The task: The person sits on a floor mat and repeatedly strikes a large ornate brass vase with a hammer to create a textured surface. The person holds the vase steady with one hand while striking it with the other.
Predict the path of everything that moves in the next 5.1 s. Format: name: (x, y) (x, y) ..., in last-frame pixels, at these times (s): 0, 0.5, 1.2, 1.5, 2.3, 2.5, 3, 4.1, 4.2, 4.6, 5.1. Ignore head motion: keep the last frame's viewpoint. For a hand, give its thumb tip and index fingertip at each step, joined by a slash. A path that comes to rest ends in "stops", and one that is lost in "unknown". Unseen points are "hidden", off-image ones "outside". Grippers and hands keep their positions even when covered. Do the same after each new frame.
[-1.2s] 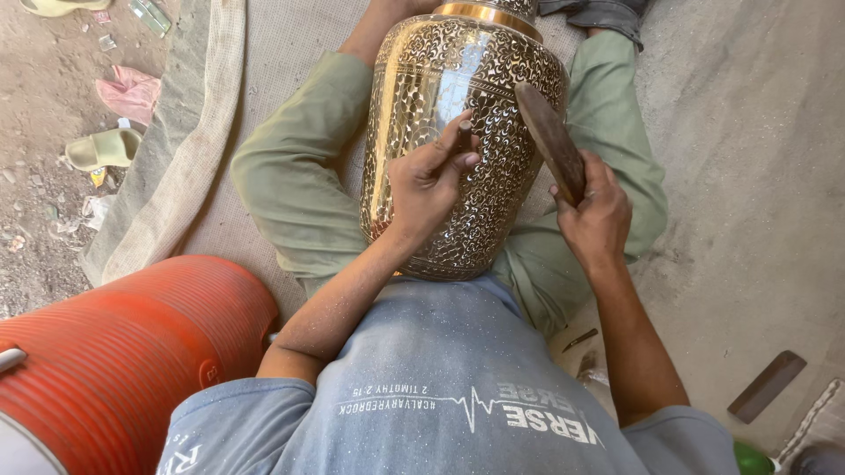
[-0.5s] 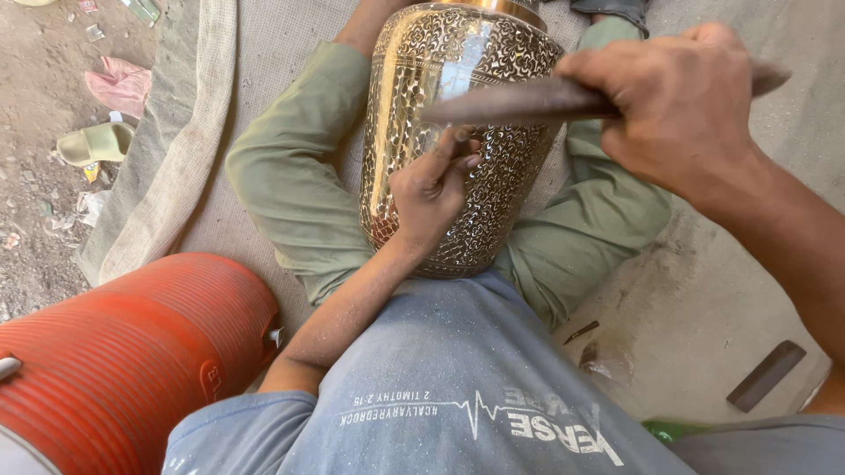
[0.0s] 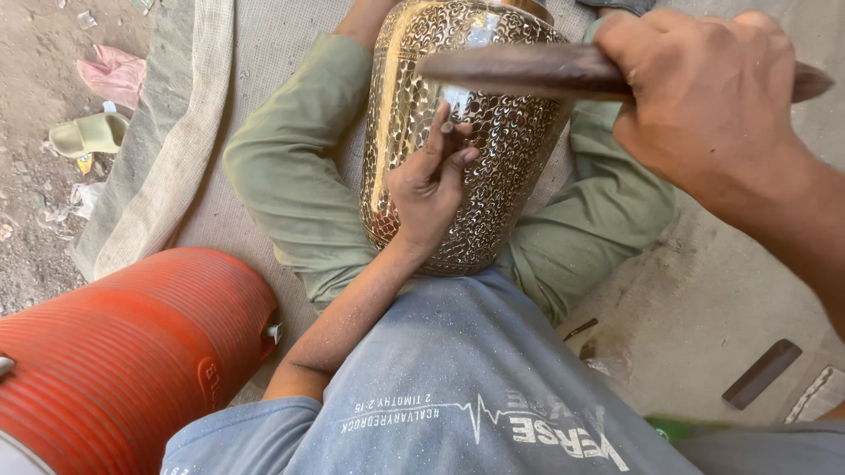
dark wooden striking stick: (618, 74) (606, 72) (555, 86) (509, 79) (493, 94) (531, 88) (513, 86) (578, 69) (587, 41) (589, 44) (570, 86)
small metal chisel: (448, 131) (459, 132) (448, 136) (443, 122) (445, 124) (435, 122) (436, 130) (457, 111) (460, 105) (460, 105) (458, 118)
left hand: (462, 148)/(450, 106) (457, 143)/(456, 102) (450, 144)/(440, 105) (445, 141)/(436, 102) (442, 149)/(436, 110) (438, 139)/(426, 101) (435, 142)/(429, 97) (465, 126)/(462, 86) stops
right hand: (643, 88)/(624, 70) (606, 77)/(570, 46) (563, 65)/(535, 65) (523, 81)/(508, 71) (495, 92)/(492, 94) (557, 79)/(538, 82) (517, 79)/(498, 51) (585, 79)/(556, 42) (580, 78)/(558, 50) (570, 76)/(571, 64) (569, 89)/(564, 71)

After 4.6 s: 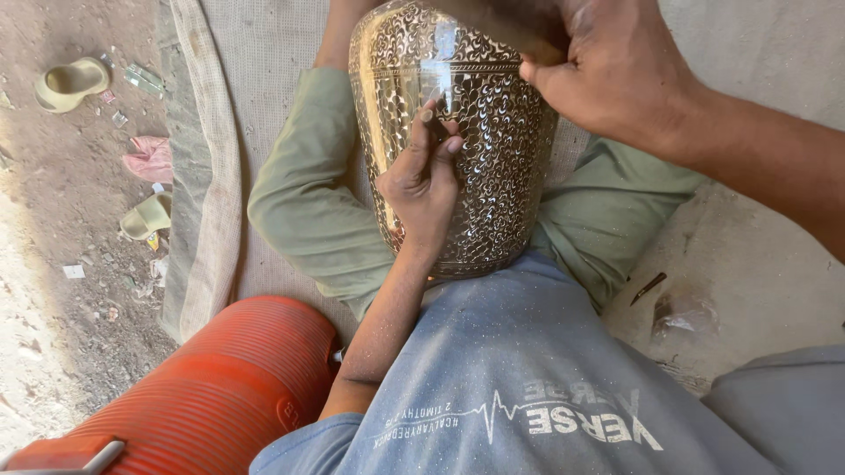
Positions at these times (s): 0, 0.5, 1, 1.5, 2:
dark wooden striking stick: (541, 21) (533, 72) (492, 49) (510, 71) (558, 76)
right hand: (532, 60)/(528, 48) (533, 74)/(521, 59) (512, 74)/(496, 53) (517, 78)/(500, 62) (569, 89)/(572, 67)

